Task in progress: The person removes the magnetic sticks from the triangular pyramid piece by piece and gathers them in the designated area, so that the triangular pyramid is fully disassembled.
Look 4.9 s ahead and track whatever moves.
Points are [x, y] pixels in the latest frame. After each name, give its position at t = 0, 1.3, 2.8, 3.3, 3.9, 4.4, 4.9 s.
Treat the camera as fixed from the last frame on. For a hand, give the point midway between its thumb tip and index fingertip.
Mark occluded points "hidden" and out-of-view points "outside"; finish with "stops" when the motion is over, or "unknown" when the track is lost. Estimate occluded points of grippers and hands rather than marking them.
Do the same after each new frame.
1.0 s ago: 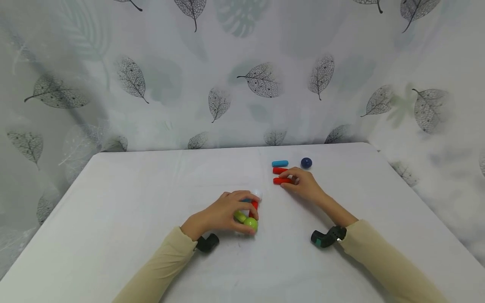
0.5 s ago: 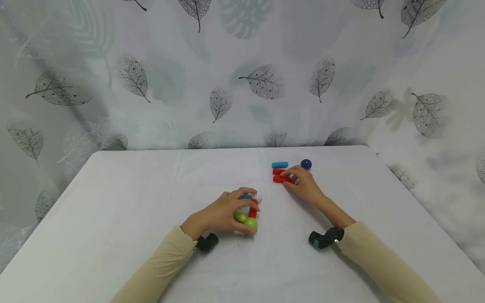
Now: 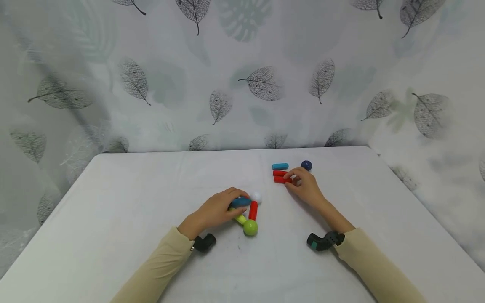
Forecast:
white magnetic ball: [256, 198] [262, 203] [262, 203] [266, 202] [284, 184] [303, 173] [313, 173]
red magnetic stick: [253, 210] [256, 218] stops
lime green magnetic ball: [250, 227] [250, 234] stops
right hand: [288, 182] [263, 207] [262, 205] [266, 202] [284, 185] [304, 173] [314, 172]

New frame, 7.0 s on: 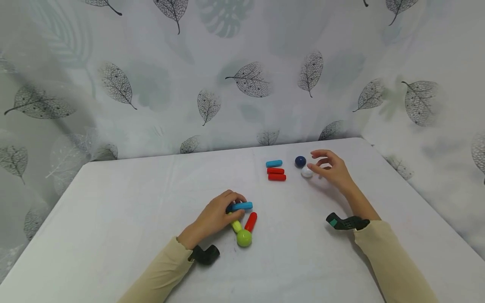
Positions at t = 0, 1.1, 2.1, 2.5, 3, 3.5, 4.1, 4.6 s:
light blue magnetic stick: [242, 206] [247, 200] [252, 206] [253, 206] [259, 204] [269, 195] [277, 188] [278, 185]
red magnetic stick: [251, 222] [251, 226] [248, 232] stops
lime green magnetic ball: [244, 238] [239, 239] [232, 241] stops
right hand: [313, 159] [269, 191] [254, 208] [255, 207] [261, 205] [272, 196] [279, 190] [279, 187]

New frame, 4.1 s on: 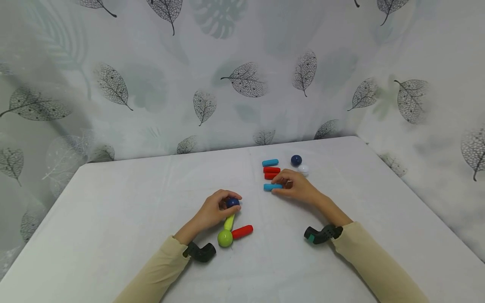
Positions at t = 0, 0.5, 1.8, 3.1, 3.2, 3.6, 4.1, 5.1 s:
red magnetic stick: [242, 231] [243, 231] [242, 223] [243, 221] [244, 219] [251, 212] [251, 207] [251, 205]
dark blue magnetic ball: [233, 203] [232, 202] [228, 197] [233, 197] [233, 196] [239, 189] [241, 185] [243, 186]
lime green magnetic ball: [225, 238] [226, 238] [227, 231] [227, 227] [228, 227] [236, 219] [236, 213] [235, 212]
yellow-green magnetic stick: [229, 222] [230, 222] [228, 214] [230, 210] [231, 210] [237, 204] [239, 198] [239, 199]
left hand: [242, 204] [241, 204] [234, 193] [237, 196] [237, 196] [245, 205] stops
right hand: [275, 188] [275, 186] [276, 184] [244, 222] [245, 221] [250, 214] [249, 211] [250, 209]

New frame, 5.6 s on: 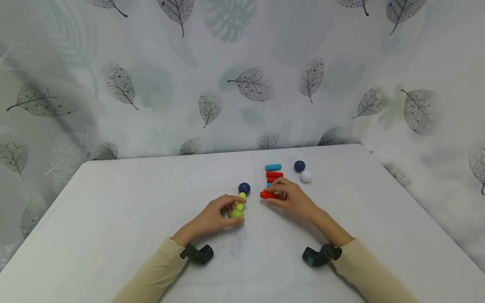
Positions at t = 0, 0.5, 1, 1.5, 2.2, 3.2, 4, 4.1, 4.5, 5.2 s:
dark blue magnetic ball: [244, 189] [245, 188] [248, 190] [254, 195] [260, 206] [261, 213] [263, 215] [264, 215] [266, 213] [291, 188]
lime green magnetic ball: [237, 216] [237, 215] [236, 216] [229, 212] stops
yellow-green magnetic stick: [241, 201] [241, 201] [243, 202] [244, 203] [244, 210] [244, 216] stops
right hand: [268, 198] [274, 198] [276, 195] [276, 194] [270, 200] [259, 218] [262, 219] [262, 219] [264, 216] [290, 190]

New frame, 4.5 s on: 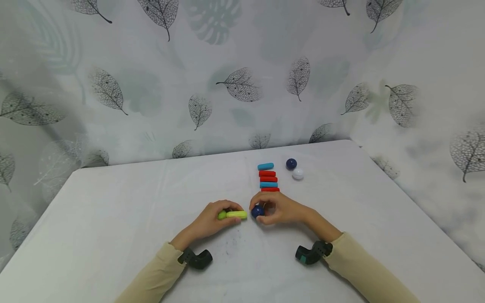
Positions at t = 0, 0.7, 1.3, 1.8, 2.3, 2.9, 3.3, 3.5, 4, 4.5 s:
dark blue magnetic ball: [258, 211] [281, 186] [300, 180] [302, 184] stops
lime green magnetic ball: [222, 216] [222, 216] [222, 216] [216, 208] [216, 209] [238, 213] [247, 216] [249, 218] stops
yellow-green magnetic stick: [236, 215] [236, 214] [236, 214] [230, 201] [229, 199] [228, 201] [233, 208] [234, 210] [236, 214] [236, 214]
left hand: [244, 216] [243, 216] [242, 215] [235, 203] [233, 200] [235, 201] [239, 210] [240, 212] [240, 215] [243, 217]
right hand: [257, 215] [281, 187] [299, 180] [303, 184] [304, 182] [307, 175] [293, 184] [282, 191] [256, 219] [253, 220]

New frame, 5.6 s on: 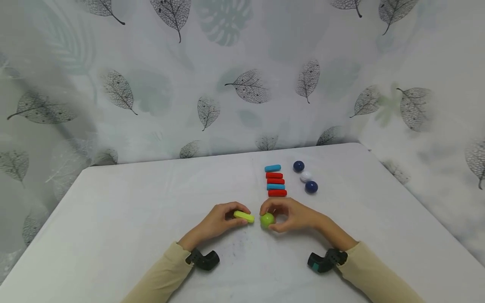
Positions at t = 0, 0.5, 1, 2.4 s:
lime green magnetic ball: [268, 221] [292, 214] [313, 207] [317, 198]
yellow-green magnetic stick: [243, 216] [243, 218] [243, 218] [263, 207]
left hand: [250, 220] [250, 221] [248, 220] [264, 209]
right hand: [269, 222] [292, 215] [314, 206] [318, 198]

